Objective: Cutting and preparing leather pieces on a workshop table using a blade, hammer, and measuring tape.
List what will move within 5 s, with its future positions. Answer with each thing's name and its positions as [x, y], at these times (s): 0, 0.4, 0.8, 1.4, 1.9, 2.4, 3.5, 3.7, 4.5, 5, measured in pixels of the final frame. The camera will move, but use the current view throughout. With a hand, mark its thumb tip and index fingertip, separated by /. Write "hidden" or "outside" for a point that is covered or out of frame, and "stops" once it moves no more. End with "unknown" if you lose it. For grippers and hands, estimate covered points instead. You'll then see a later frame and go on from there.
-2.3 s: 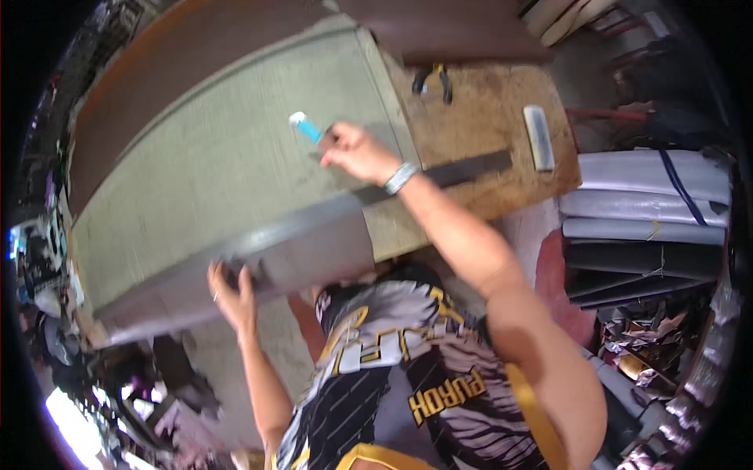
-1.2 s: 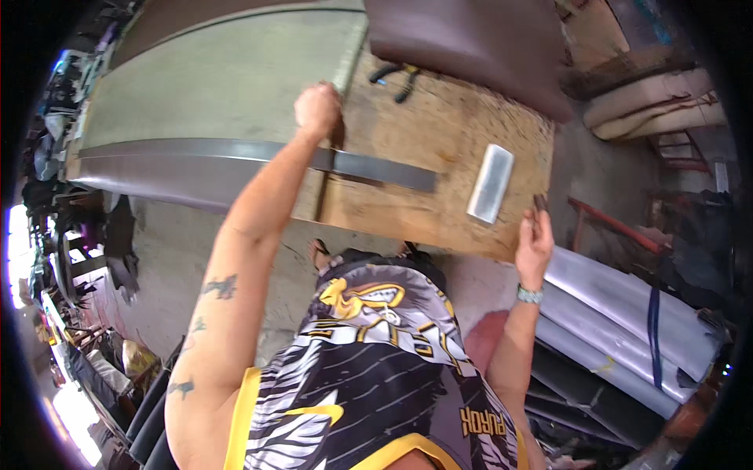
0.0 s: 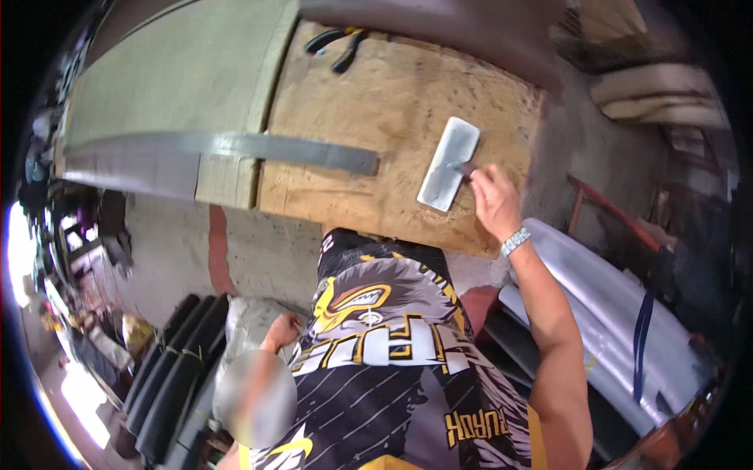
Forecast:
blue-banded cutting knife: [466, 169] [499, 158] [477, 164] [502, 139] [491, 154] [474, 182] [505, 133] [477, 175] [497, 143] [491, 142]
left hand: [297, 320]/[298, 321] [213, 194]/[204, 200] [212, 152]/[192, 159] stops
right hand: [480, 180]/[478, 173] [501, 171]/[501, 160] [483, 174]/[481, 163] [505, 143]/[509, 143] [486, 152]/[497, 165] [474, 170]/[491, 182] [509, 143]/[509, 137] [478, 164]/[495, 181] [495, 152]/[497, 151] [493, 157]/[491, 148]

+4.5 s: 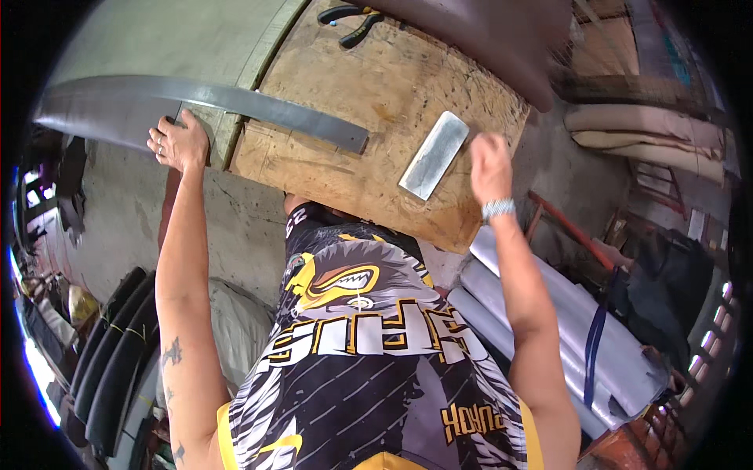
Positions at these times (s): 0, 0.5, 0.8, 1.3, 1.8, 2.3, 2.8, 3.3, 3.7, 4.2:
blue-banded cutting knife: [476, 139] [471, 137] [486, 120] [435, 170] [427, 185] [352, 194] [291, 99] [290, 91] [289, 85] [289, 85]
long brown leather piece: [104, 115] [104, 115] [104, 115] [104, 115] [104, 115] [104, 115] [104, 115] [104, 115] [104, 115] [78, 98]
left hand: [184, 108]/[159, 117] [185, 106]/[160, 114] [186, 108]/[160, 117] [184, 110]/[158, 118] [360, 178]/[352, 153] [336, 173]/[352, 163] [204, 140]/[224, 117] [155, 152]/[175, 154] [99, 139]/[96, 139] [103, 89]/[96, 82]
right hand: [473, 146]/[474, 146] [469, 151]/[469, 143] [487, 132]/[485, 127] [437, 164]/[457, 177] [420, 190]/[421, 198] [354, 168]/[340, 171] [310, 100]/[319, 102] [372, 78]/[392, 69] [225, 123]/[244, 94] [238, 106]/[251, 82]

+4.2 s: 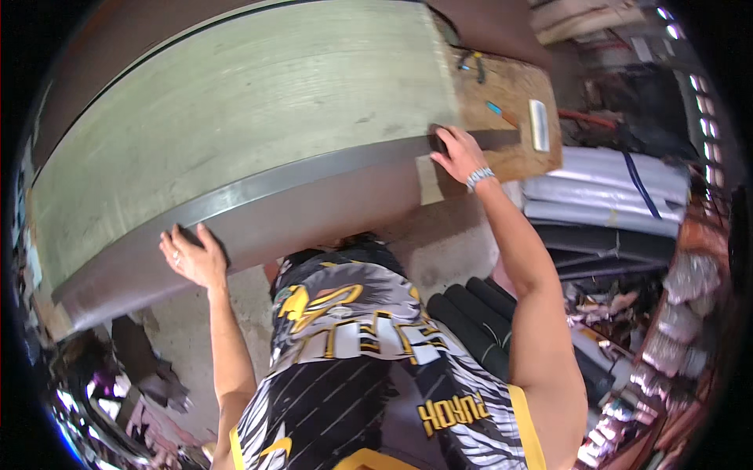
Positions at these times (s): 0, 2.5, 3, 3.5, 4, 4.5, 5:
long steel ruler: [259, 186] [221, 150] [196, 197] [178, 210] [202, 211] stops
long brown leather piece: [259, 227] [185, 168] [143, 197] [143, 197] [154, 187] [145, 194] [154, 189]
left hand: [198, 226]/[171, 226] [273, 211]/[248, 175] [156, 271]/[145, 289] [137, 280]/[142, 277] [100, 303]/[104, 299] [99, 303]/[103, 303] [101, 308]/[104, 306]
right hand: [436, 152]/[439, 130] [658, 102]/[652, 48] [452, 123]/[446, 91] [466, 128]/[458, 110] [337, 120]/[344, 96] [328, 105]/[339, 98] [332, 114]/[347, 105]

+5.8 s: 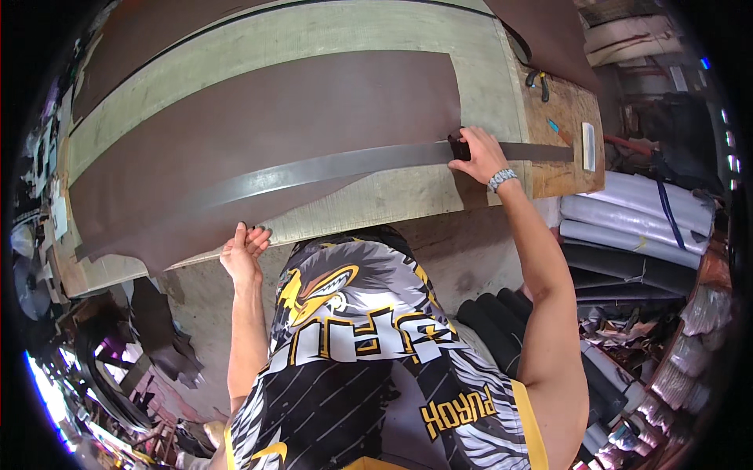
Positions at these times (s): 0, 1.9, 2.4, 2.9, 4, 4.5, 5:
long steel ruler: [277, 177] [254, 182] stops

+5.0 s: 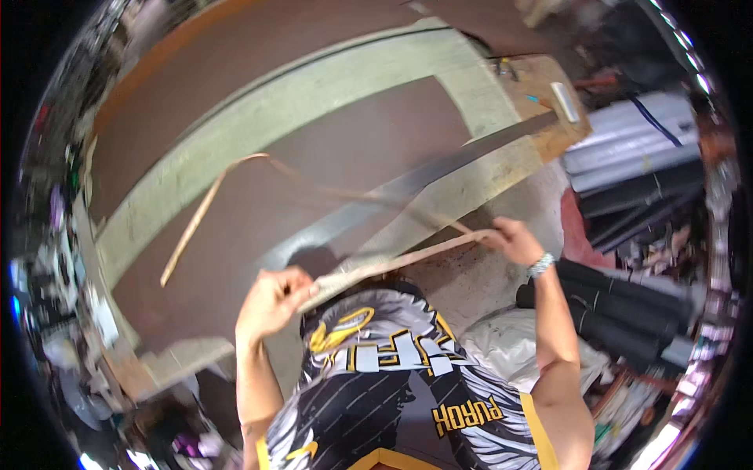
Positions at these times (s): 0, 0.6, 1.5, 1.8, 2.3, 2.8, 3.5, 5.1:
tan measuring tape: [406, 258] [459, 229] [277, 317] [199, 353] [174, 342] [159, 329] [293, 242] hidden
left hand: [314, 290]/[306, 292] [459, 252]/[447, 250] [260, 309]/[258, 307] [189, 337]/[195, 338] [160, 347]/[165, 350] [155, 341]/[152, 346] [147, 354]/[146, 360] unknown
right hand: [486, 235]/[494, 234] [587, 148]/[578, 133] [462, 172]/[453, 155] [407, 167]/[411, 158] [375, 184]/[374, 174] [374, 198]/[371, 183] [463, 163]/[458, 150] [572, 198]/[568, 149]

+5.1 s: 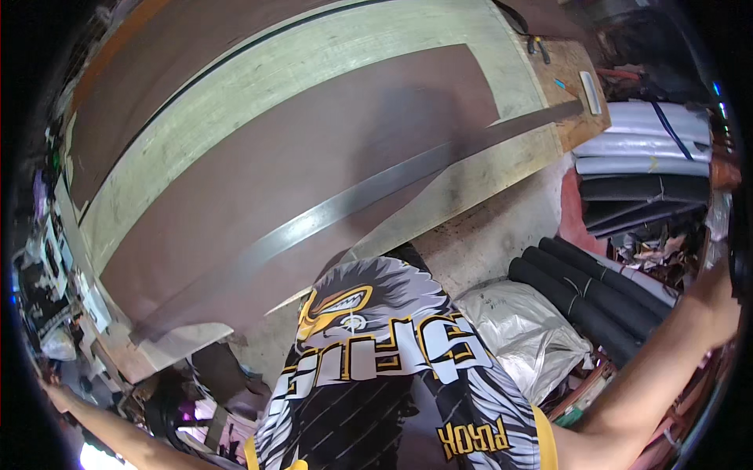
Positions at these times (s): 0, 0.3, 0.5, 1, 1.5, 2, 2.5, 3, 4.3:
long steel ruler: [329, 211] [329, 211] [329, 211] [329, 211] [329, 211] [329, 211] [329, 211] [329, 211] [378, 205]
long brown leather piece: [300, 182] [300, 182] [300, 182] [300, 182] [300, 182] [300, 182] [264, 215] [274, 203] [295, 182]
tan measuring tape: hidden hidden outside [297, 380] [286, 386] [387, 384] stops
right hand: [611, 307]/[626, 248] [680, 328]/[677, 299] [669, 221]/[656, 195] [495, 258]/[490, 241] [507, 269]/[514, 253] [481, 154]/[489, 142] [493, 88]/[512, 82] [506, 95]/[514, 91] [510, 144]/[505, 119]

